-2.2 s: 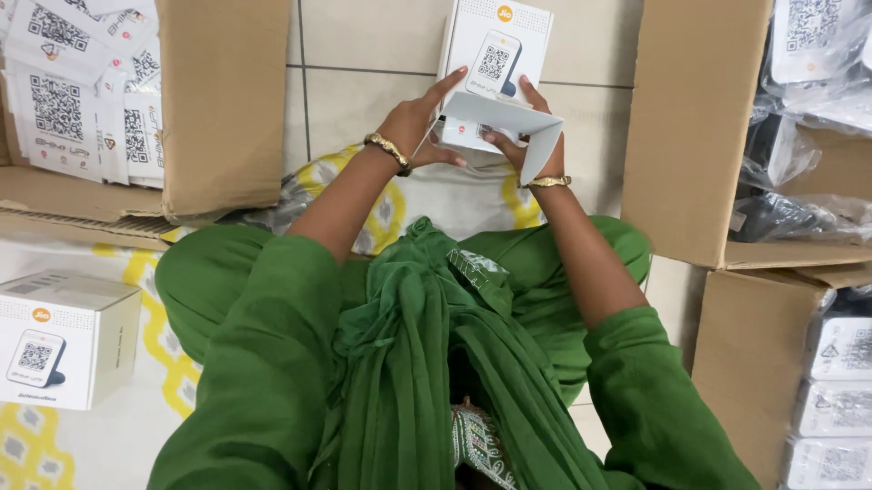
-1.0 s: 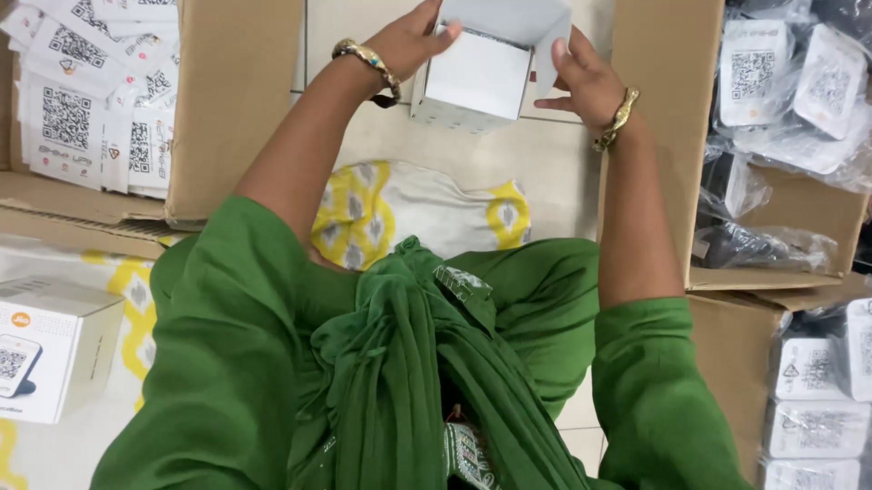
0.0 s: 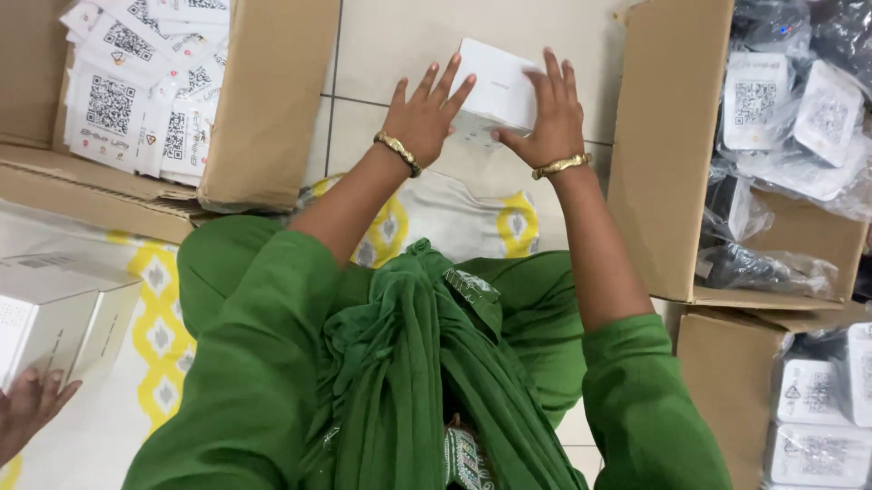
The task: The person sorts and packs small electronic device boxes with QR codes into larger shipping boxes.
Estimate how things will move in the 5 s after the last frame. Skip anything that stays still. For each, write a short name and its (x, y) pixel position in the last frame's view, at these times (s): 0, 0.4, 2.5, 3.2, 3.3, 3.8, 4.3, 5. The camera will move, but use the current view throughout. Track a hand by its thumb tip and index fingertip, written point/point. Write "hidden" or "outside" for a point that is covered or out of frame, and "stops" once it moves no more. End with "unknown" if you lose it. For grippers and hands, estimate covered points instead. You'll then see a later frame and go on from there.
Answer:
white Jio product box: (496, 90) (460, 92) hidden hidden hidden hidden hidden hidden
white Jio product box: (34, 324) (34, 324) (34, 324) outside outside (252, 373) (449, 249) (455, 240)
left hand: (446, 128)/(471, 76) (427, 164)/(447, 121) outside outside outside (227, 409)/(190, 368) (421, 275)/(405, 257) (413, 322)/(420, 306)
right hand: (499, 136)/(529, 73) (447, 180)/(455, 132) outside outside/(125, 423) outside/(121, 427) (321, 399)/(309, 333) (481, 270)/(470, 254) (477, 311)/(508, 282)

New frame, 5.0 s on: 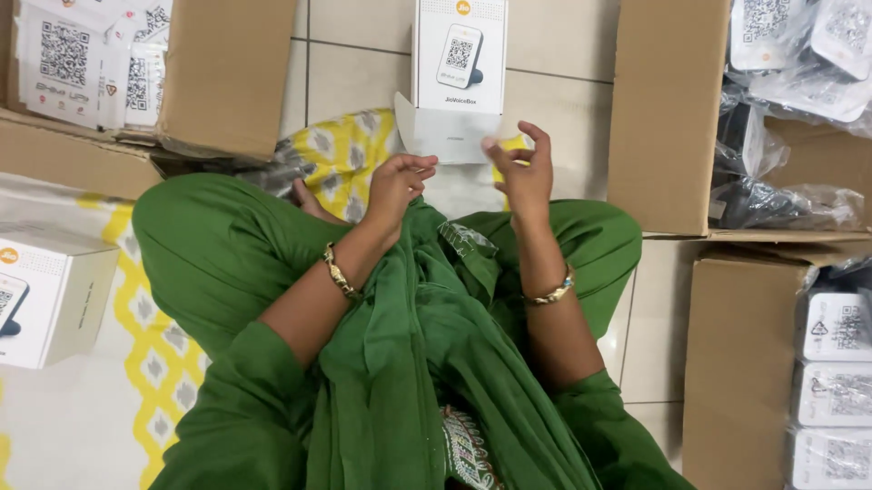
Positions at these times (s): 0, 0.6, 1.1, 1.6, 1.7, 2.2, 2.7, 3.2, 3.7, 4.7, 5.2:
white Jio product box: (458, 71) (446, 54) (441, 25) (441, 28) (441, 25) (484, 41) stops
plastic-wrapped QR speaker device: (845, 34) (845, 34) (845, 34) (845, 34) (845, 34) (845, 34) (832, 69) (852, 80) (827, 123) (488, 37) (494, 40)
left hand: (414, 183)/(422, 165) (428, 162)/(444, 122) (431, 134)/(434, 92) (432, 124)/(429, 86) (423, 126)/(428, 94) (443, 119)/(449, 74) (771, 70)/(775, 58) (811, 93)/(805, 68) (867, 108)/(809, 94) outside (468, 10)/outside
right hand: (484, 158)/(517, 125) (478, 88)/(464, 73) unknown

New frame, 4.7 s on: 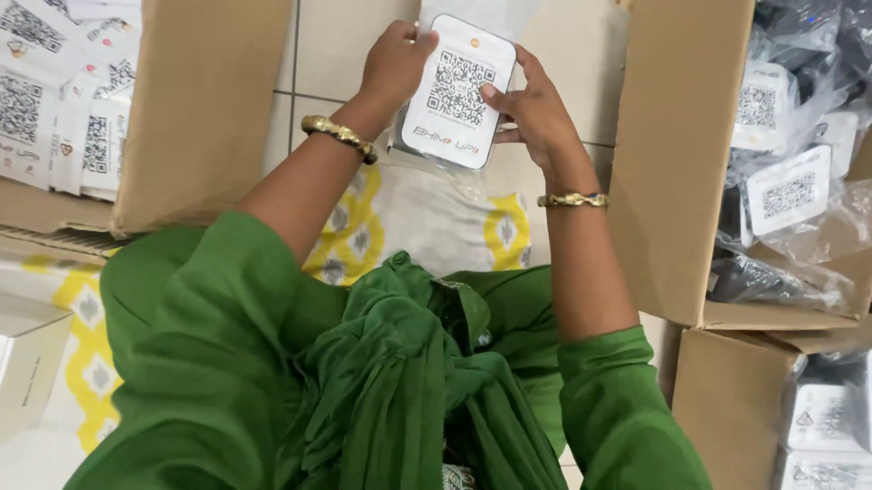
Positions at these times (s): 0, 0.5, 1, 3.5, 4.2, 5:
plastic-wrapped QR speaker device: (458, 91) (464, 95) (474, 83) (473, 96) (361, 139) (361, 139)
left hand: (432, 35)/(415, 37) (436, 66)/(423, 37) (445, 125)/(446, 48) (453, 23)/(445, 38) outside (49, 86)/(47, 90)
right hand: (481, 88)/(508, 44) (481, 89)/(505, 30) (496, 156)/(512, 46) (496, 94)/(514, 45) outside (112, 133)/(125, 132)

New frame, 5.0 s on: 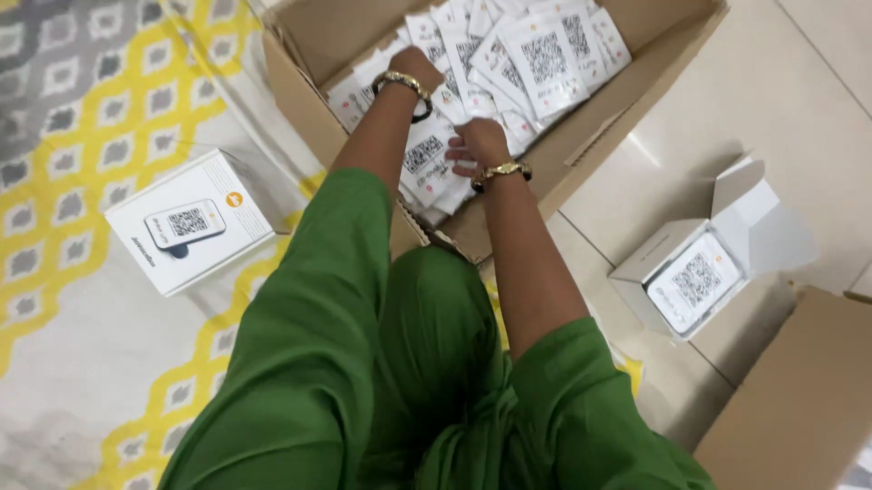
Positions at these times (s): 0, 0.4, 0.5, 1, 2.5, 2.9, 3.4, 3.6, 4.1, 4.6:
white Jio product box: (688, 275) (688, 275) (688, 275) (688, 275) (705, 306) (712, 306) (713, 310) (729, 328) (711, 315) (703, 318)
QR code card packet: (433, 57) (454, 82) (475, 105) (819, 361) (856, 398) (856, 398) (856, 398) (856, 398) hidden hidden
left hand: (423, 61)/(414, 60) (428, 92)/(424, 93) (434, 107)/(429, 106) (711, 304)/(727, 282) (737, 292)/(736, 274) (708, 286)/(707, 278) (706, 285)/(708, 280) (711, 307)/(728, 296) (679, 306)/(702, 299) (714, 324)/(745, 308)
right hand: (457, 126)/(457, 129) (466, 113)/(467, 124) (472, 119)/(471, 126) (735, 340)/(746, 333) (761, 343)/(760, 339) (758, 341)/(823, 347) (751, 342)/(824, 353) (735, 367)/(857, 378) (697, 382)/(802, 385) (696, 362)/(765, 369)

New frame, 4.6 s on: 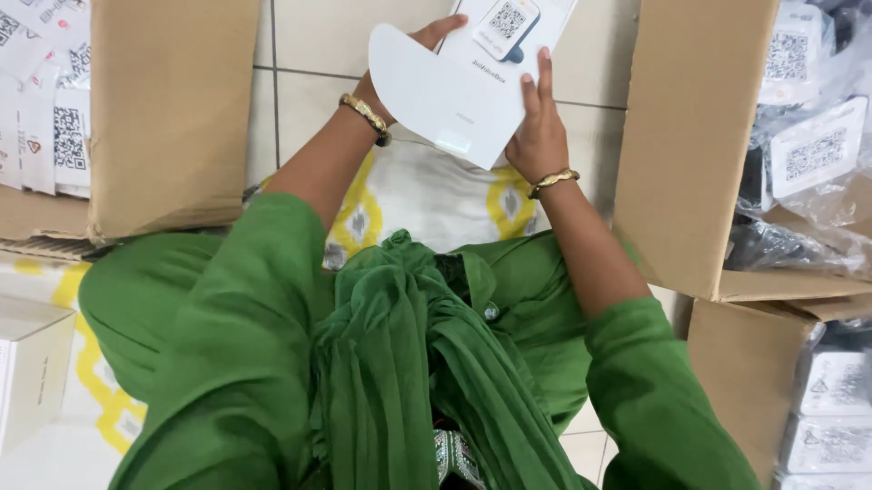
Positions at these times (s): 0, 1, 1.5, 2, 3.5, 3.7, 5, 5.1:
white Jio product box: (484, 68) (501, 41) (509, 53) (504, 58) outside hidden hidden hidden
right hand: (500, 120)/(530, 77) outside outside/(595, 3) (512, 88)/(575, 15) outside (495, 23)/(500, 13) (110, 391)/(130, 364) (104, 377)/(122, 357)

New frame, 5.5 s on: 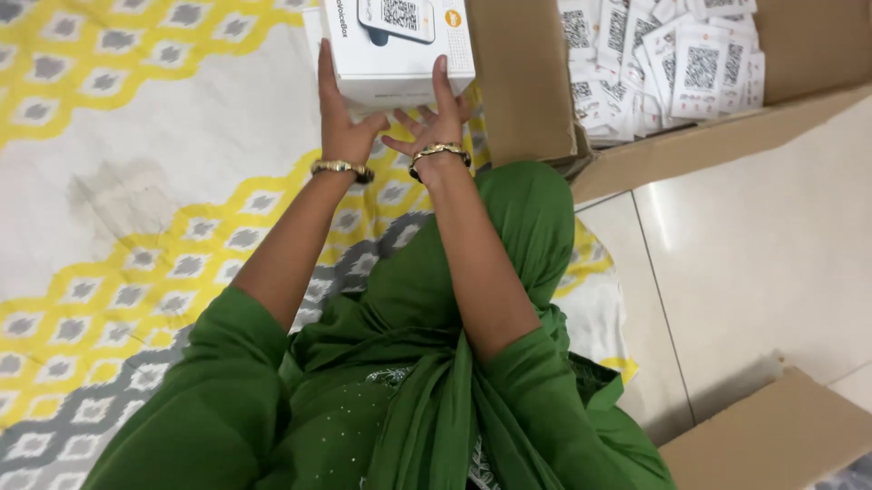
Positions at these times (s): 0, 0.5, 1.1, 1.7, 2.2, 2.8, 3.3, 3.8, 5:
white Jio product box: (399, 41) (797, 271) (683, 315) (679, 305) (673, 307) (708, 324) (684, 307) (686, 305) (716, 401)
left hand: (382, 124)/(327, 43) (678, 380)/(753, 351) (652, 287)/(620, 259) (661, 287)/(621, 278) (659, 275)/(642, 280) (659, 290)/(637, 266) (648, 280)/(667, 264) (632, 286)/(663, 266) outside
right hand: (442, 67)/(459, 85) outside/(849, 269) (678, 343)/(665, 347) (658, 340)/(610, 321) (622, 343)/(616, 338) (824, 413)/(805, 401) (720, 301)/(729, 312) (644, 305)/(704, 280) outside

